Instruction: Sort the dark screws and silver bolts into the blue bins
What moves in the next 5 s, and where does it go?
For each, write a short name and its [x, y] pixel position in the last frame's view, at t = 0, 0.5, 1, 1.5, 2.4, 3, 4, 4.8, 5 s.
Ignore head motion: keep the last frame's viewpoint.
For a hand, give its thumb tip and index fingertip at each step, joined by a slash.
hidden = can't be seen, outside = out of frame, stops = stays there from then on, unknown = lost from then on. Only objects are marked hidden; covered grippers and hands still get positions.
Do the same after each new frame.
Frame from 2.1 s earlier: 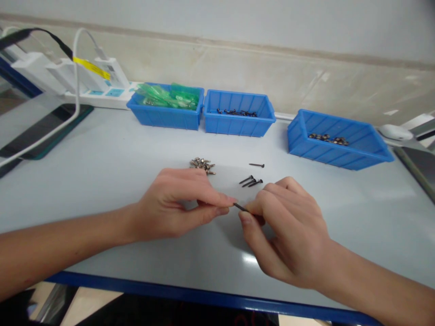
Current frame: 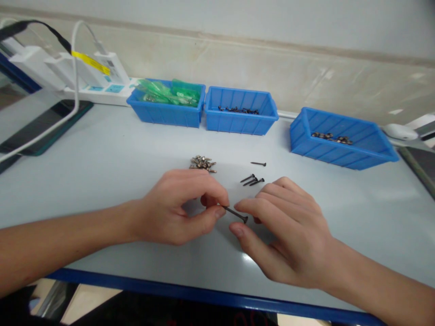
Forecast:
long dark screw: [235, 214] [237, 213] [235, 210] [235, 209] [234, 205] [233, 204] [235, 206] [235, 225] [235, 225]
left hand: [219, 206]/[226, 213] [218, 206]/[226, 213] [216, 206]/[225, 213] [215, 208]/[224, 213] [219, 206]/[222, 213] [220, 204]/[223, 204] [219, 202]/[223, 205] [221, 211]/[231, 222] [222, 213]/[229, 224]
right hand: [236, 223]/[239, 219] [243, 219]/[245, 228] [240, 216]/[243, 220] [240, 212]/[242, 212] [241, 208]/[234, 197] [243, 208]/[240, 205] [235, 216]/[252, 225] [234, 232]/[257, 249] [235, 232]/[255, 250]

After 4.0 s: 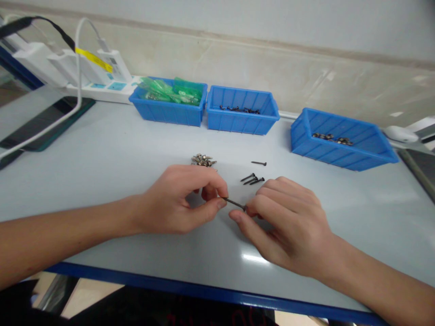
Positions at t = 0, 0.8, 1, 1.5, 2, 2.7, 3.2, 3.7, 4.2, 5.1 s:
long dark screw: [235, 204] [234, 222] [234, 222] [234, 222] [235, 225] [234, 225] [233, 219] [233, 219] [235, 224] [231, 208]
left hand: [219, 199]/[223, 202] [221, 208]/[230, 219] [222, 210]/[229, 221] [224, 214]/[227, 220] [227, 218]/[223, 223] [230, 220]/[222, 222] [227, 217]/[224, 218] [227, 217]/[226, 218] [226, 221]/[230, 224] [219, 205]/[223, 207]
right hand: [235, 213]/[251, 223] [233, 229]/[255, 246] [234, 229]/[254, 247] [232, 228]/[251, 245] [233, 227]/[254, 244] [235, 228]/[252, 249] [229, 226]/[250, 237] [225, 230]/[252, 236] [227, 227]/[253, 241] [232, 219]/[237, 217]

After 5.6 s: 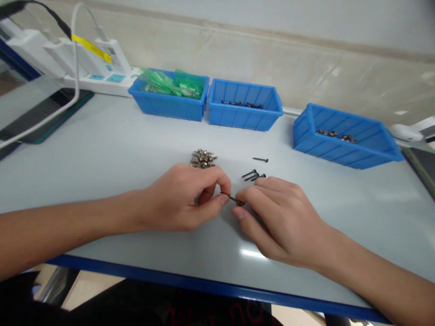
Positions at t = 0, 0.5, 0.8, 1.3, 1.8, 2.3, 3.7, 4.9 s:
long dark screw: [232, 198] [234, 200] [234, 200] [232, 199] [232, 198] [232, 199] [234, 194] [315, 65]
left hand: [220, 197]/[223, 197] [223, 196]/[223, 203] [221, 196]/[220, 205] [220, 198]/[223, 200] [220, 197]/[226, 196] [224, 202]/[223, 203] [221, 194]/[230, 192] [196, 214]/[194, 218]
right hand: [236, 207]/[239, 209] [242, 202]/[244, 211] [241, 203]/[242, 209] [239, 204]/[240, 209] [239, 206]/[239, 210] [239, 206]/[242, 207] [239, 203]/[239, 198] [313, 95]/[329, 71]

